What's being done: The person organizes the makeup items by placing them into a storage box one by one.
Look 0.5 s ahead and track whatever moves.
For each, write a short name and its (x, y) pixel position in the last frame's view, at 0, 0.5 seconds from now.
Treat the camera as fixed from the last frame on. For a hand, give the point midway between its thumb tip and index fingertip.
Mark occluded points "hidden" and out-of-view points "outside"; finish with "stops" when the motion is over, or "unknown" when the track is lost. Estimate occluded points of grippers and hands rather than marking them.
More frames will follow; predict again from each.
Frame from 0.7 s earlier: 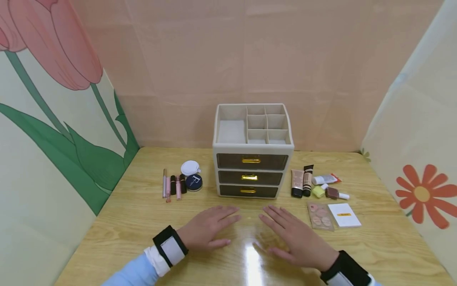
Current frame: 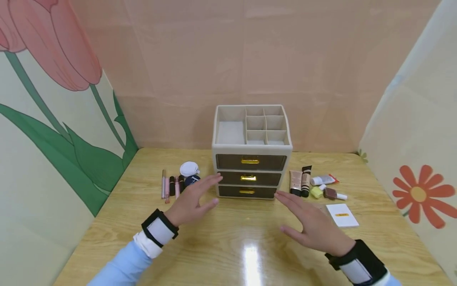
left hand: (232, 188) (217, 151)
right hand: (289, 211) (301, 194)

